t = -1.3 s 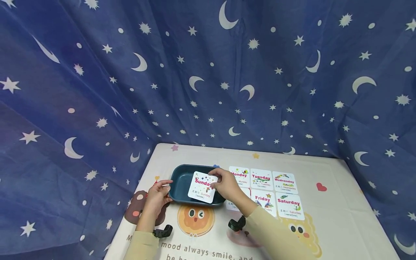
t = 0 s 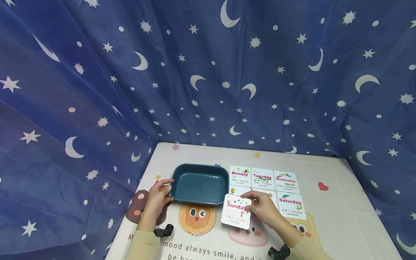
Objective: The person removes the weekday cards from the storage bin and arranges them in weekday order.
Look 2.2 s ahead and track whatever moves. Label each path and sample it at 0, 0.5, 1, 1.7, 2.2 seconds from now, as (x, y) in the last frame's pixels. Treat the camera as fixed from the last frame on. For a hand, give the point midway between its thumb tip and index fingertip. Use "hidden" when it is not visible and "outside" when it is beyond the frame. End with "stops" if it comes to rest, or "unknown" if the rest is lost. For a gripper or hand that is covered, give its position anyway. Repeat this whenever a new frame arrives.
white Sunday card: (236, 211) (240, 222) (240, 227) stops
right hand: (242, 203) (245, 213) (244, 218) stops

